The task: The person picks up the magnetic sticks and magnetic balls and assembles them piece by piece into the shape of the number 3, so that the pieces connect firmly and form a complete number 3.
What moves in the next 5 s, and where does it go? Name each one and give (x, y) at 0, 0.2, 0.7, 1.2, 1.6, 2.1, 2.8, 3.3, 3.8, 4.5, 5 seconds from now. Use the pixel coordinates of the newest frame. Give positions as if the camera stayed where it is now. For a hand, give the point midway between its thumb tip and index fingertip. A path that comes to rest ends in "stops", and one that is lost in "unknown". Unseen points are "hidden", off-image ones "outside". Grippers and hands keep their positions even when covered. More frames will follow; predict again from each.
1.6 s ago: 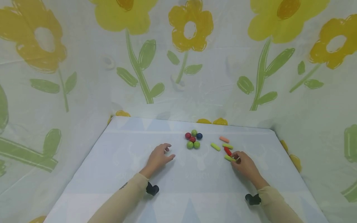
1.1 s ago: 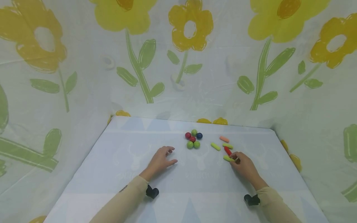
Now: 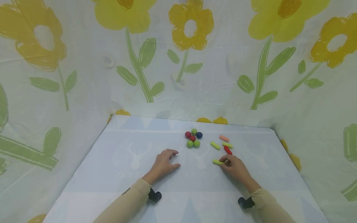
yellow-green magnetic stick: (218, 163) (215, 164) (208, 166) (201, 168) (196, 169) (191, 168) stops
left hand: (178, 160) (179, 161) (182, 163) (186, 166) (187, 167) stops
right hand: (220, 165) (217, 165) (209, 168) (203, 169) (198, 170) (193, 170) (191, 169) (193, 166) (198, 159) (198, 145) (196, 145)

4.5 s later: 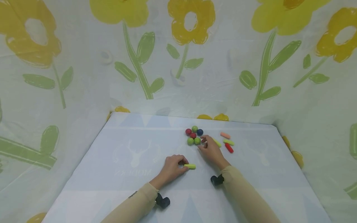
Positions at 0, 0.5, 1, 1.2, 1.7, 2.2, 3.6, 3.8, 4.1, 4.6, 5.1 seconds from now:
green magnetic ball: (197, 141) (197, 141) (198, 146) (198, 149) (200, 157) (200, 164) stops
left hand: (188, 167) (188, 167) (188, 167) (188, 167) (188, 167) (188, 167) (187, 162) (185, 160) (184, 158) (183, 152) (184, 146)
right hand: (198, 143) (197, 142) (198, 147) (198, 150) (199, 158) (200, 165) stops

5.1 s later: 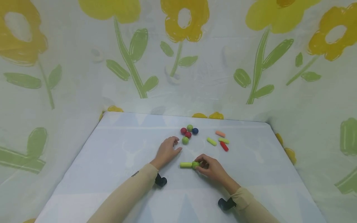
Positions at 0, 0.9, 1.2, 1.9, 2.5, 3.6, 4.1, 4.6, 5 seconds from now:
green magnetic ball: (185, 141) (185, 140) (185, 140) (184, 141) (182, 145) (177, 159) stops
left hand: (179, 145) (183, 141) (185, 141) (184, 142) (182, 146) (177, 160) (177, 161) (179, 162) (182, 162)

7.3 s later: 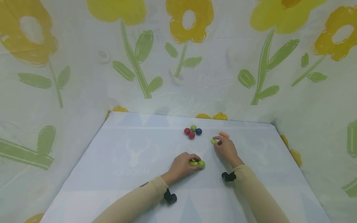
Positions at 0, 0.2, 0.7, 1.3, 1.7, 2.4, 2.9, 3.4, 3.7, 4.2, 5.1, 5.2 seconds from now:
yellow-green magnetic stick: (213, 141) (214, 143) (210, 150) (204, 153) (203, 155) stops
dark blue magnetic ball: (199, 131) (199, 131) (199, 131) (199, 131) (199, 131) (199, 131) (199, 131) (199, 131) (199, 131) (199, 134) (202, 148) (202, 148)
right hand: (214, 142) (214, 144) (209, 152) (203, 153) (201, 154) (202, 154) (204, 145) (201, 134) (199, 132) (199, 135) (202, 148) (202, 148)

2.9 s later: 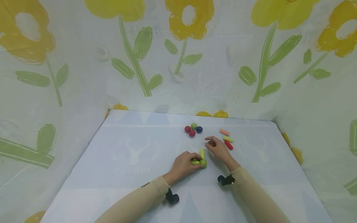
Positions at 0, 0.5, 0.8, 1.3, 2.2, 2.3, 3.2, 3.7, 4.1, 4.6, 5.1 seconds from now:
dark blue magnetic ball: (199, 129) (199, 129) (199, 129) (200, 132) (202, 146) stops
red magnetic stick: (229, 145) (229, 145) (229, 145) (229, 145) (229, 145) (229, 145) (229, 145) (228, 144) (227, 143) (224, 144) (218, 144)
right hand: (204, 143) (202, 132) (199, 130) (199, 133) (202, 146) (202, 146) (204, 145) (222, 141) (227, 144) (224, 145) (217, 145)

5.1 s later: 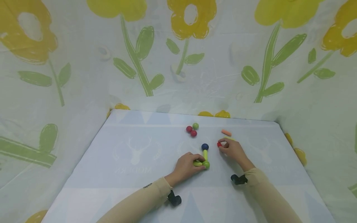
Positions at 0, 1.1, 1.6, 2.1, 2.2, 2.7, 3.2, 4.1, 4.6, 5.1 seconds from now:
red magnetic stick: (220, 144) (207, 139) stops
green magnetic ball: (195, 126) (195, 126) (195, 126) (195, 126) (195, 126) (195, 126) (195, 126) (195, 126) (199, 128) (204, 131)
right hand: (219, 146) (207, 137) (204, 137) (204, 137) (204, 137) (204, 133) (201, 128) (194, 126) (198, 127) (203, 131)

